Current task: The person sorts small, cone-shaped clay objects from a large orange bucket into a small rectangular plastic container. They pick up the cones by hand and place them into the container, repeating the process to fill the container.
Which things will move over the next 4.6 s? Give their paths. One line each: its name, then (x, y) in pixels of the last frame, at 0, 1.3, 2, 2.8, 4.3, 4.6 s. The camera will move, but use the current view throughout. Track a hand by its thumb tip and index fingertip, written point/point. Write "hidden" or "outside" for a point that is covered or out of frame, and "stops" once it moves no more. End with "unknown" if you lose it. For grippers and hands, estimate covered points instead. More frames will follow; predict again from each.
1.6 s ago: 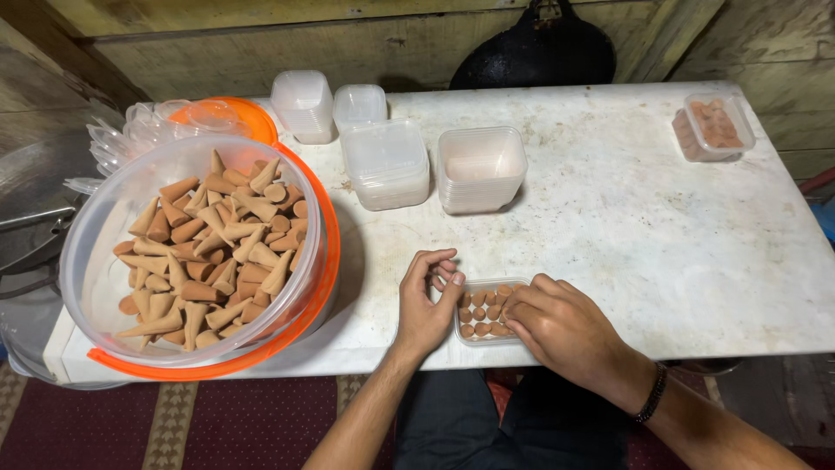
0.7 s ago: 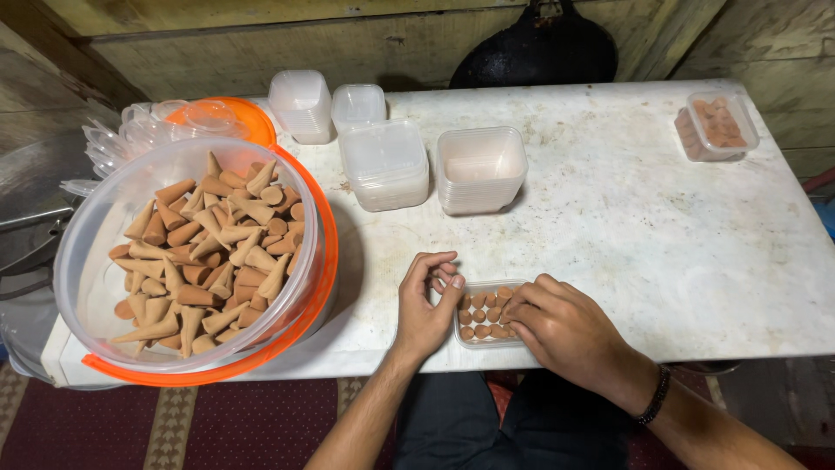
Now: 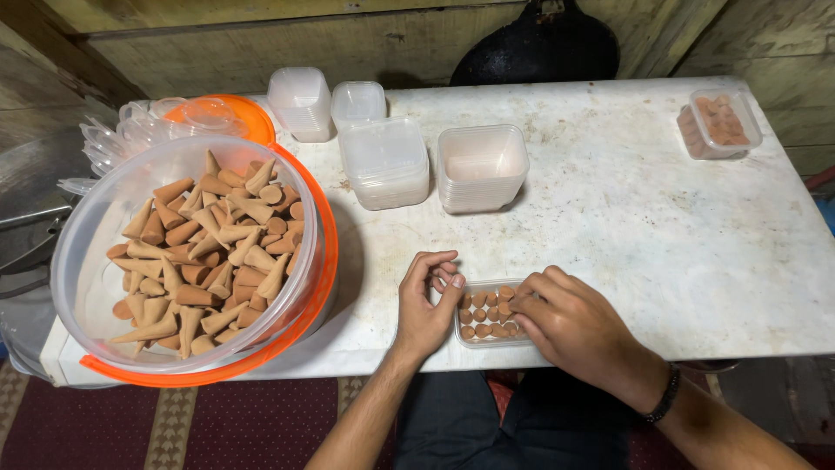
left hand: (459, 277)/(457, 258) (82, 266)/(79, 235) (142, 263)/(142, 243) (141, 264)/(129, 233) (504, 314)/(486, 251) (501, 317)/(487, 253)
right hand: (517, 316)/(516, 309) (216, 200)/(176, 182) (229, 199)/(167, 187) (227, 194)/(175, 141) (546, 323)/(535, 304) (530, 334)/(524, 324)

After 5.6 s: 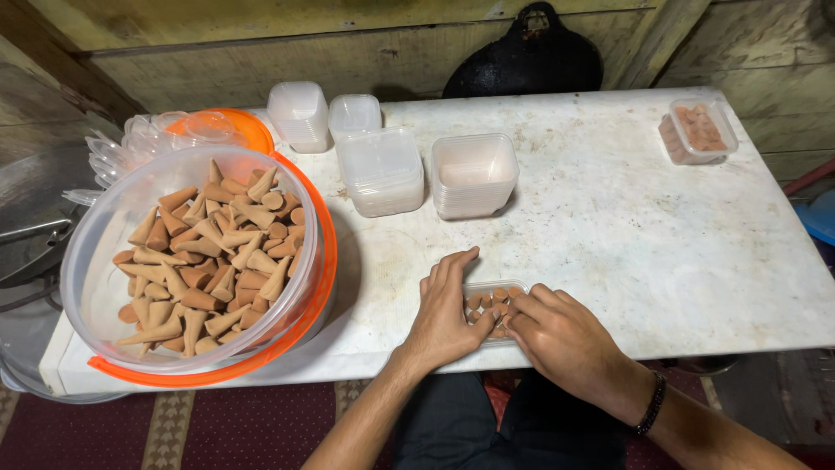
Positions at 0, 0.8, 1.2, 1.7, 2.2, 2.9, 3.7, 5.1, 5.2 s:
left hand: (496, 311)/(479, 251) (490, 314)/(479, 253) (495, 312)/(479, 253) (479, 301)/(472, 253) (461, 320)/(451, 259) (118, 308)/(138, 273) (200, 306)/(188, 274) (107, 308)/(114, 259) (105, 306)/(110, 263)
right hand: (513, 329)/(516, 328) (505, 325)/(513, 321) (520, 321)/(516, 313) (536, 312)/(528, 303) (504, 297)/(496, 291) (268, 210)/(248, 201) (225, 195)/(162, 194) (211, 196)/(165, 190) (211, 197)/(166, 192)

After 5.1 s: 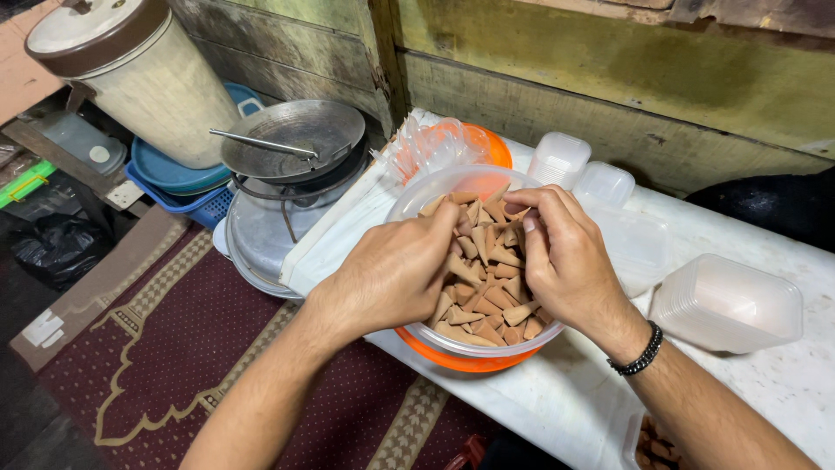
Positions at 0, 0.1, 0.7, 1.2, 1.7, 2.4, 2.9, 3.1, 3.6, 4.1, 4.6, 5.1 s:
light tan clay cone: (463, 270) (461, 269) (545, 327) (672, 425) outside outside outside outside stops
left hand: (431, 268)/(449, 234) (432, 266)/(450, 237) (521, 333)/(532, 312) outside/(758, 430) outside outside outside outside outside outside/(677, 469) outside outside/(677, 469)
right hand: (532, 219)/(507, 200) (532, 221)/(506, 201) (592, 281)/(595, 257) outside outside outside outside outside outside outside outside outside

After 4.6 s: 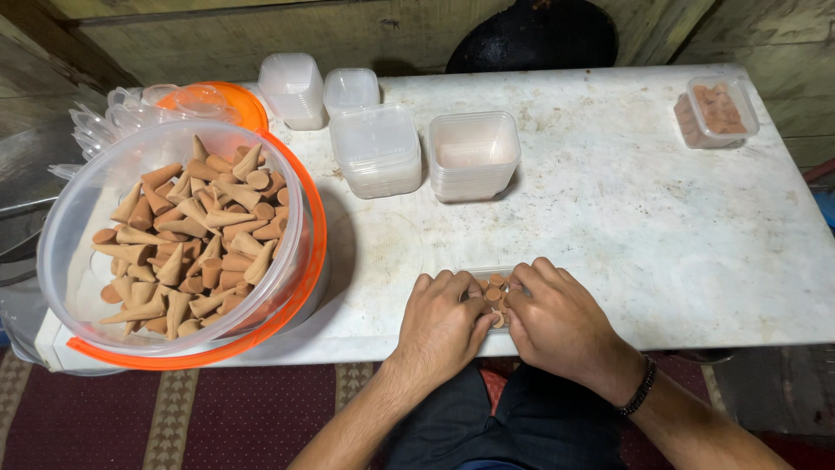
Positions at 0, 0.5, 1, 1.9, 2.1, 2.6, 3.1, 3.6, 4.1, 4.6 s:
left hand: (490, 316)/(482, 315) (492, 308)/(483, 311) (483, 306)/(491, 302) (482, 313)/(481, 310) (479, 310)/(477, 307) (460, 298)/(462, 290) (432, 319)/(439, 308) (350, 352)/(348, 334) (130, 261)/(132, 253) (65, 248)/(97, 227)
right hand: (514, 307)/(517, 315) (546, 295)/(529, 296) (544, 321)/(501, 320) (543, 321)/(504, 314) (548, 316)/(512, 310) (551, 309)/(516, 304) (557, 292)/(518, 279) (536, 272)/(497, 262) (316, 209)/(277, 235) (178, 176)/(153, 161)

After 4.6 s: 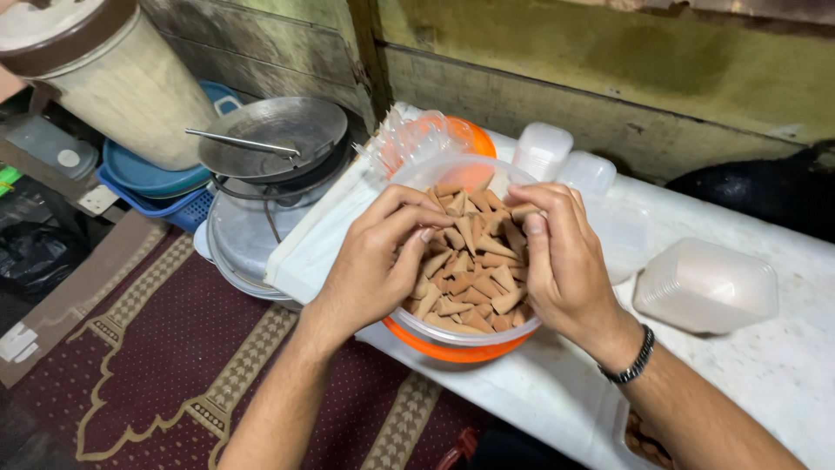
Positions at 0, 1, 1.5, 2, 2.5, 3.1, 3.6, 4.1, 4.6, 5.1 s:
orange-brown clay cone: hidden hidden hidden hidden hidden hidden (720, 441) (744, 457) (700, 450) (685, 450)
left hand: (424, 228)/(451, 223) (396, 222)/(381, 154) (425, 196)/(424, 179) (441, 215)/(418, 172) (441, 218)/(420, 184) (483, 248)/(472, 233) (709, 443)/(708, 433) (668, 426)/(685, 429) (656, 426)/(680, 443) (652, 428)/(683, 439)
right hand: (537, 216)/(514, 195) (540, 242)/(503, 199) (535, 234)/(501, 198) (530, 229)/(502, 197) (529, 230)/(500, 197) (585, 274)/(592, 245) (733, 466)/(737, 440) outside/(742, 450) (699, 467)/(694, 447) (682, 463)/(674, 450)

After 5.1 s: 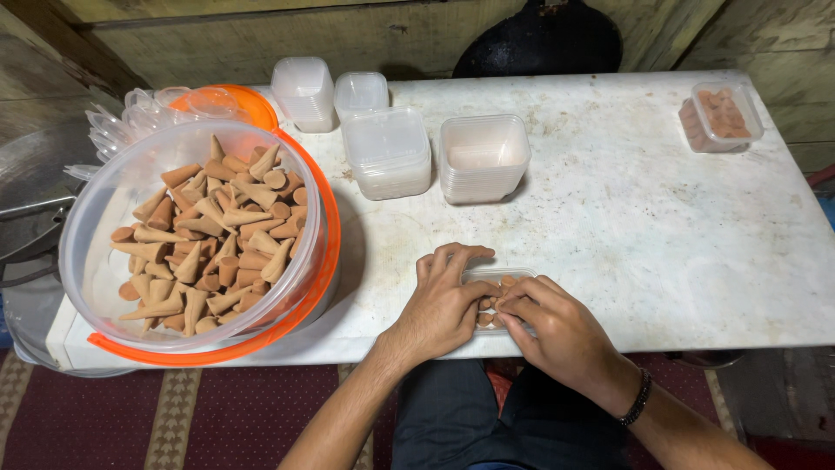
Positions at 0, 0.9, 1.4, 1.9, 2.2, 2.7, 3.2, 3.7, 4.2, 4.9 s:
left hand: (476, 299)/(501, 295) (472, 315)/(489, 311) (477, 316)/(501, 312) (478, 318)/(504, 313) (466, 312)/(495, 306) (472, 327)/(504, 317) (492, 335)/(511, 325) (499, 341)/(509, 331) (504, 346)/(515, 329) (503, 343)/(517, 337)
right hand: (501, 316)/(494, 308) (562, 305)/(533, 293) (556, 332)/(522, 321) (555, 333)/(523, 322) (561, 328)/(529, 315) (548, 327)/(505, 309) (551, 320)/(498, 304) (553, 319)/(507, 304) (552, 320)/(510, 308) (552, 321)/(511, 310)

